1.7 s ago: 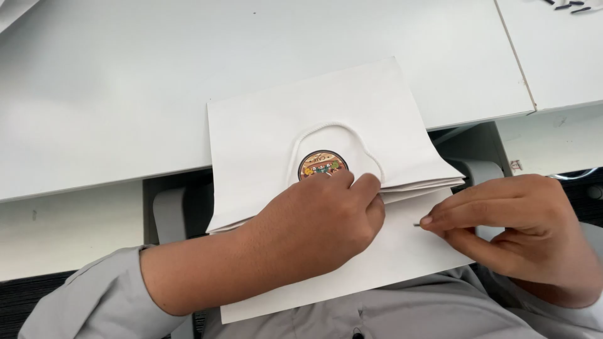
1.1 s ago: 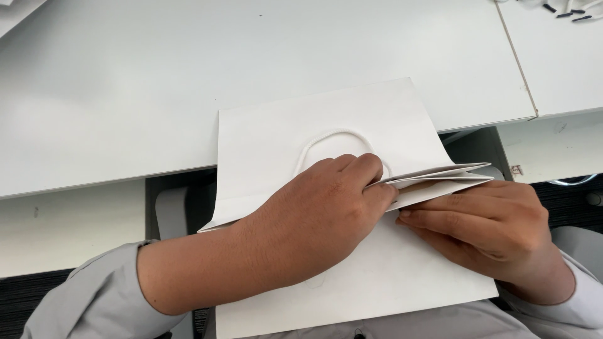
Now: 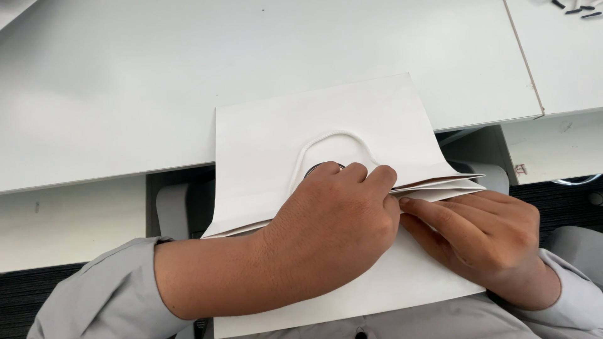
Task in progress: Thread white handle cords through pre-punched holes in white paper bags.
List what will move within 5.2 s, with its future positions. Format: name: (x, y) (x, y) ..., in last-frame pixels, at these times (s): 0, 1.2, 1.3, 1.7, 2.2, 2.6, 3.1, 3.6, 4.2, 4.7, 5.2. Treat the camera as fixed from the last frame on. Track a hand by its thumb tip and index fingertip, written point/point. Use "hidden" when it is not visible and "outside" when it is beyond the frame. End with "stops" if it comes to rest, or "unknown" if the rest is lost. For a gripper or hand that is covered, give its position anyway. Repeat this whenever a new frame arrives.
white paper bag with round logo: (334, 193) (337, 193) (335, 193) (338, 191) (323, 196) (320, 192) (317, 190) (315, 195) stops
white handle cord with black tips: hidden (434, 240) (449, 244) (487, 264) (355, 271) (358, 266) (362, 270) (345, 238) (314, 234) (296, 230) (316, 231)
left hand: (374, 221)/(358, 219) (360, 236)/(362, 217) (353, 241)/(359, 219) (324, 255)/(325, 222) (288, 237)/(279, 175) (278, 229)/(290, 216) (265, 241)/(267, 226) (268, 221)/(281, 206) (260, 218)/(282, 212) (261, 229)/(288, 217) (267, 233)/(263, 238)
right hand: (405, 214)/(415, 203) (436, 249)/(422, 214) (452, 261)/(441, 223) (558, 299)/(546, 300) (461, 285)/(435, 247) (464, 299)/(431, 304) (478, 288)/(460, 280) (460, 256)/(437, 250) (335, 264)/(328, 244) (305, 240)/(306, 236) (311, 230)/(317, 234)

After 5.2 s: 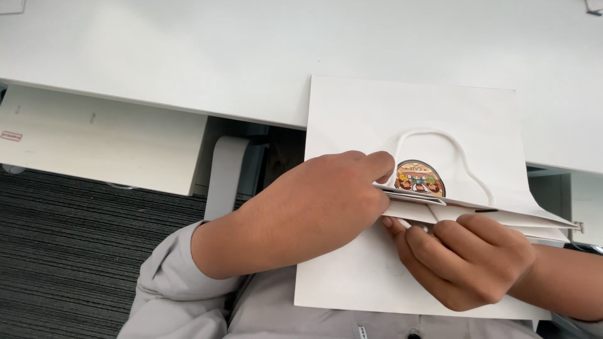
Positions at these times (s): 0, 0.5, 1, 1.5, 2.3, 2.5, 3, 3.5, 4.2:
white paper bag with round logo: (422, 193) (423, 189) (428, 186) (426, 186) (428, 187) (427, 186) (432, 187) (436, 185) (429, 192)
white handle cord with black tips: (404, 224) (398, 227) hidden hidden hidden hidden (404, 229) (413, 239) (503, 303)
left hand: (359, 210)/(352, 212) (369, 207)/(352, 209) (351, 215)/(353, 205) (351, 218)/(343, 217) (350, 214)/(343, 213) (350, 212)/(353, 205) (349, 214)/(348, 210) (344, 199)/(361, 192) (418, 258)/(435, 174)
right hand: (400, 222)/(405, 227) (419, 228)/(418, 226) (422, 220)/(421, 216) (424, 221)/(419, 216) (428, 227)/(418, 221) (428, 234)/(417, 224) (439, 265)/(420, 239) (439, 280)/(433, 253) outside/(524, 319)

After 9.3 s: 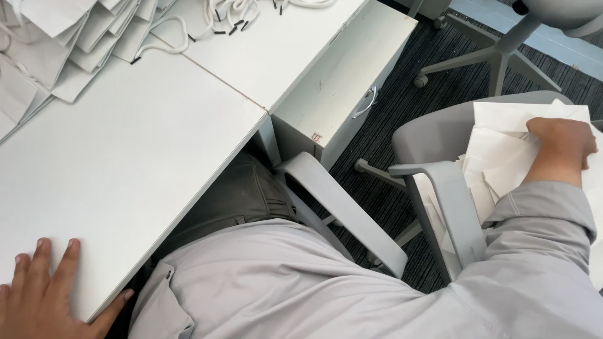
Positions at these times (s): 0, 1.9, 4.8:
white paper bag with round logo: (528, 132) (198, 149) (14, 269)
left hand: (120, 292)/(67, 250) outside outside
right hand: (535, 128)/(578, 128) (323, 210)/(318, 199) unknown

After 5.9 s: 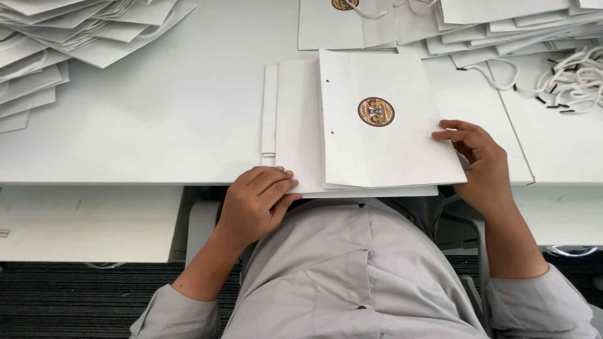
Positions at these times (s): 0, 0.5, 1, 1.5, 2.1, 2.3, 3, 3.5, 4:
white paper bag with round logo: (297, 127) (338, 93) stops
white paper bag with round logo: (367, 122) (386, 163) (365, 167) (357, 133) (350, 134) (352, 135) (343, 124) (349, 130) (357, 193)
left hand: (300, 193)/(294, 184) (407, 276)/(399, 285) (444, 306)/(430, 290) (291, 152)/(256, 120) (292, 156)/(271, 131) (290, 155)/(274, 137) (293, 185)/(280, 140) (278, 181)/(278, 140) (213, 256)/(259, 191)
right hand: (435, 157)/(435, 137) (483, 135)/(477, 117) (464, 119)/(471, 99) (430, 138)/(447, 105) (427, 139)/(433, 121) (425, 148)/(440, 115) (402, 198)/(402, 159) (442, 181)/(432, 162) (458, 268)/(460, 244)

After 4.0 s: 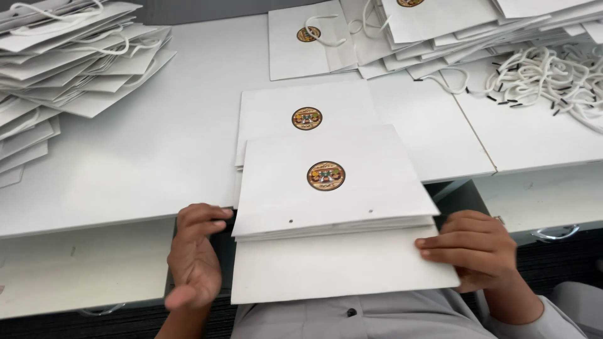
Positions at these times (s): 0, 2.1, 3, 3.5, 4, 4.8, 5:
white paper bag with round logo: (334, 212) (339, 213) (339, 210) (339, 210) (339, 210) (344, 201) (343, 202)
white handle cord with black tips: hidden hidden (242, 172) (125, 140) (198, 166) (203, 155) (203, 155)
white handle cord with black tips: hidden hidden (345, 139) (416, 152) (460, 160) (488, 158) (431, 131)
left hand: (187, 299)/(232, 227) (248, 249)/(254, 209) (208, 143)/(220, 133) (130, 141)/(119, 126) (193, 162)/(201, 157) (283, 282)/(303, 215) (290, 294)/(321, 243)

